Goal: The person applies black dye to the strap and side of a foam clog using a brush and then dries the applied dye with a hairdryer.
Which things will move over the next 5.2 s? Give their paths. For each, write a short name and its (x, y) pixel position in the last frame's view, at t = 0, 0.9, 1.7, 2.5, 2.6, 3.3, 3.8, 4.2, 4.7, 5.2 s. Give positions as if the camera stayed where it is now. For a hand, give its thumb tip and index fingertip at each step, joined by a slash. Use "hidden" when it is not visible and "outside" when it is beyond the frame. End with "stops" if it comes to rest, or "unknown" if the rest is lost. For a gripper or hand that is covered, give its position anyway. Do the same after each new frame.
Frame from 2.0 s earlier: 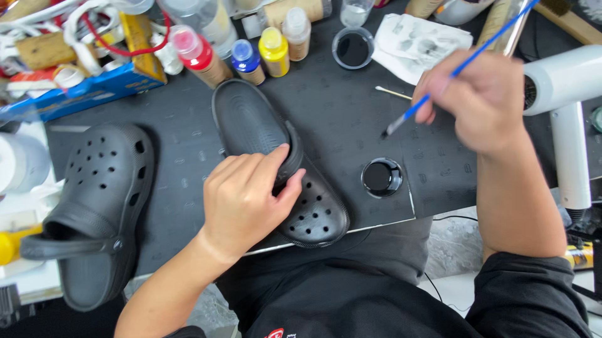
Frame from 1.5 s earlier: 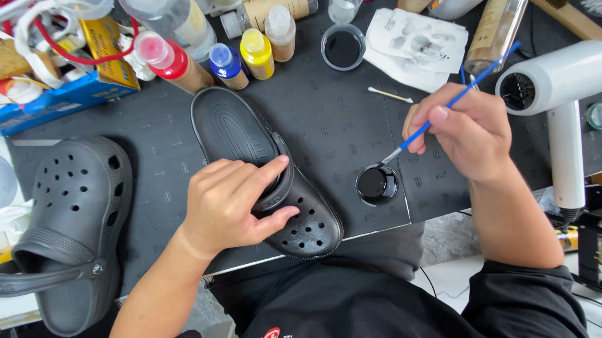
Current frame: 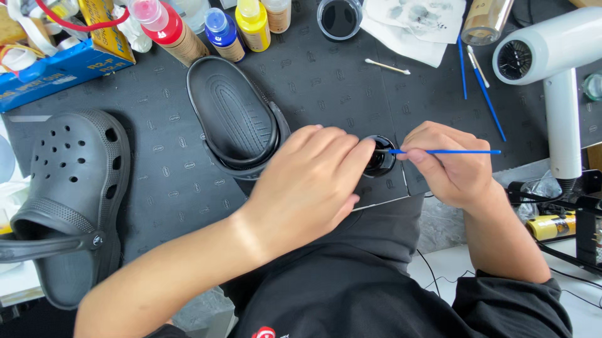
black foam clog: (246, 131) (246, 131) (267, 149) (265, 153) (264, 154) (266, 156) (277, 174) (276, 177) (270, 179) (266, 165)
blue-handled paintbrush: (437, 152) (406, 59) (404, 80) (416, 67) (421, 65) (422, 66) (423, 69) (436, 69) (428, 71) (406, 93)
small cup of black dye: (378, 156) (355, 110) stops
left hand: (350, 200)/(365, 144) (351, 145)/(355, 70) (244, 179)/(251, 144) (254, 182)/(253, 136) (255, 181)/(252, 133) (266, 177)/(257, 133) (248, 196)/(249, 177) (265, 199)/(246, 160) (256, 189)/(250, 154) (254, 173)/(245, 143)
right hand: (408, 148)/(410, 151) (389, 72)/(386, 77) (379, 86)/(378, 92) (397, 73)/(393, 84) (397, 72)/(393, 82) (399, 71)/(395, 82) (401, 71)/(394, 79) (410, 71)/(403, 79) (404, 74)/(399, 84) (383, 98)/(379, 99)

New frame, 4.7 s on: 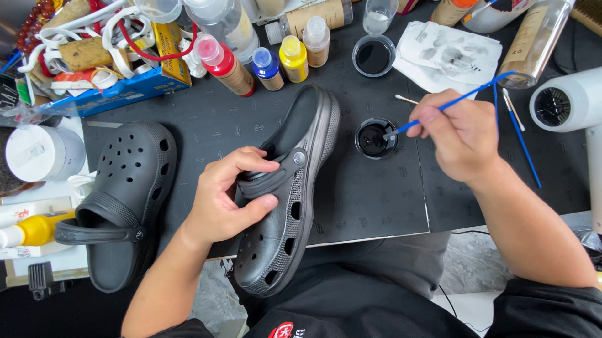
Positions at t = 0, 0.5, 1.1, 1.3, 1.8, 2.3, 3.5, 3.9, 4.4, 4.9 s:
black foam clog: (287, 191) (286, 177) (286, 177) (288, 191) (290, 197) (291, 193) stops
blue-handled paintbrush: (448, 105) (423, 125) (427, 122) (434, 115) (396, 139) (373, 152) (366, 159) (367, 158) (370, 155) (369, 162)
left hand: (274, 198)/(272, 166) (274, 183)/(269, 155) (271, 188)/(268, 159) (274, 198)/(273, 173) (278, 202)/(276, 178) (281, 202)/(267, 180) stops
right hand: (424, 106)/(419, 114) (401, 127)/(397, 127) (402, 123)/(398, 130) (408, 117)/(406, 124) (379, 145)/(370, 146) (356, 154)/(350, 157) (349, 164)/(346, 156) (353, 162)/(349, 154) (360, 153)/(355, 149) (353, 168)/(351, 163)

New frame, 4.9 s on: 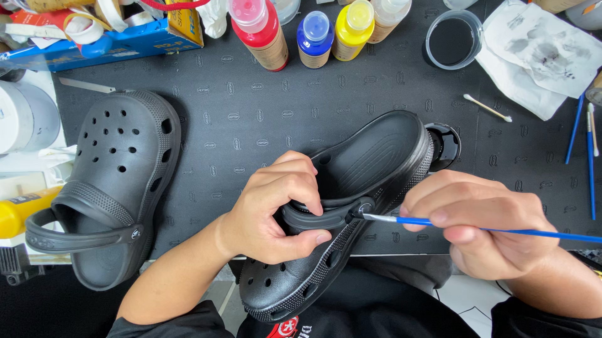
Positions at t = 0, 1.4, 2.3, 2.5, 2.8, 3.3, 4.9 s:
blue-handled paintbrush: (480, 227) (468, 272) (466, 271) (472, 272) (468, 272) (479, 270) (482, 238)
right hand: (453, 230)/(443, 215) (438, 281)/(438, 241) (440, 281)/(438, 246) (431, 264)/(438, 239) (428, 265)/(435, 240) (445, 269)/(451, 243) (458, 244)/(452, 218)

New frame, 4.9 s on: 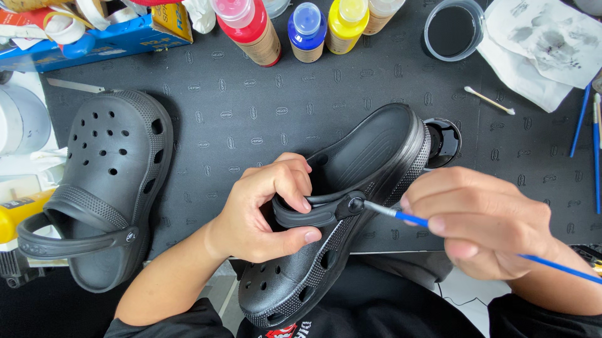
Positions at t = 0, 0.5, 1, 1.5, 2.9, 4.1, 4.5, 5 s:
blue-handled paintbrush: (480, 240) (487, 236) (483, 251) (484, 269) (484, 232) (492, 186) stops
right hand: (454, 247)/(449, 220) (464, 235)/(454, 214) (449, 257)/(448, 222) (441, 278)/(445, 236) (475, 238)/(448, 213) (483, 189)/(447, 187) (484, 189)/(449, 187) (479, 184)/(445, 183)

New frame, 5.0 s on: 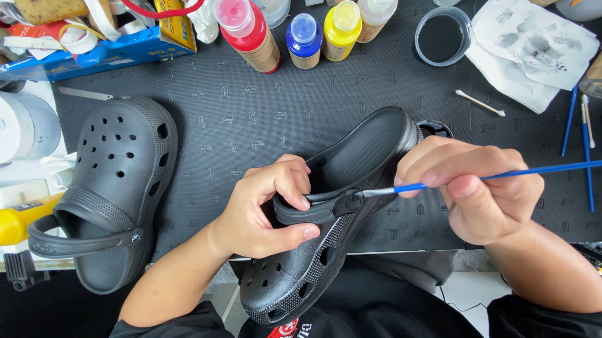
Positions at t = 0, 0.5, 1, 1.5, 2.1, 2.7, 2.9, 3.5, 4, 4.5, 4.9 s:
black foam clog: (331, 212) (330, 213) (330, 212) (330, 213) (329, 214) (326, 216) (326, 219) (324, 222) (330, 227) (336, 229) (336, 229)
blue-handled paintbrush: (480, 178) (481, 185) (482, 190) (487, 210) (482, 277) (480, 215) (483, 215) (486, 216) (482, 208) (479, 217) (488, 219)
left hand: (312, 231)/(297, 207) (313, 230)/(296, 208) (312, 230)/(296, 207) (312, 230)/(295, 207) (312, 232)/(295, 208) (307, 231)/(292, 206) (307, 234)/(292, 208) (307, 233)/(293, 208) (316, 244)/(300, 220) (321, 254)/(306, 232) (319, 254)/(306, 232)
right hand: (466, 179)/(435, 179) (472, 182)/(444, 181) (467, 185)/(442, 184) (468, 208)/(447, 193) (443, 284)/(438, 240) (466, 217)/(440, 203) (482, 217)/(449, 204) (468, 222)/(443, 205) (475, 211)/(446, 201) (463, 219)/(440, 207) (469, 219)/(448, 210)

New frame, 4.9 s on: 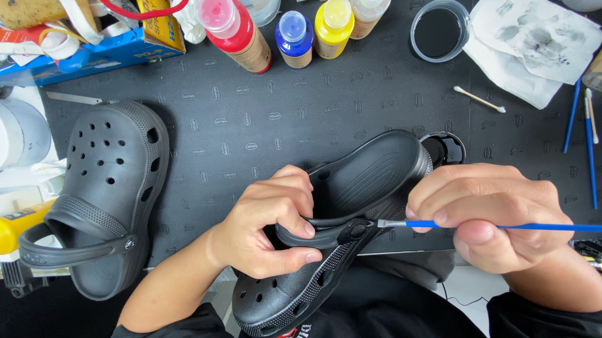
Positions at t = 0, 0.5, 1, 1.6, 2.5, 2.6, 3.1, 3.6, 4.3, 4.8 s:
black foam clog: (333, 232) (331, 231) (328, 229) (326, 229) (325, 230) (325, 230) (325, 230) (326, 229) (321, 215) (323, 212)
blue-handled paintbrush: (489, 225) (491, 252) (482, 226) (474, 191) (470, 212) (470, 208) (474, 205) (480, 197) (487, 245) (430, 268)
left hand: (316, 257)/(301, 236) (311, 254)/(296, 230) (308, 250)/(294, 226) (308, 250)/(294, 226) (307, 252)/(293, 228) (307, 251)/(294, 227) (308, 251)/(294, 227) (308, 249)/(294, 225) (287, 228)/(269, 203) (288, 228)/(269, 204)
right hand: (469, 225)/(448, 214) (472, 253)/(455, 227) (474, 230)/(442, 218) (470, 191)/(432, 190) (451, 211)/(425, 209) (455, 204)/(428, 205) (458, 201)/(431, 202) (470, 195)/(442, 199) (463, 259)/(462, 215) (402, 286)/(418, 246)

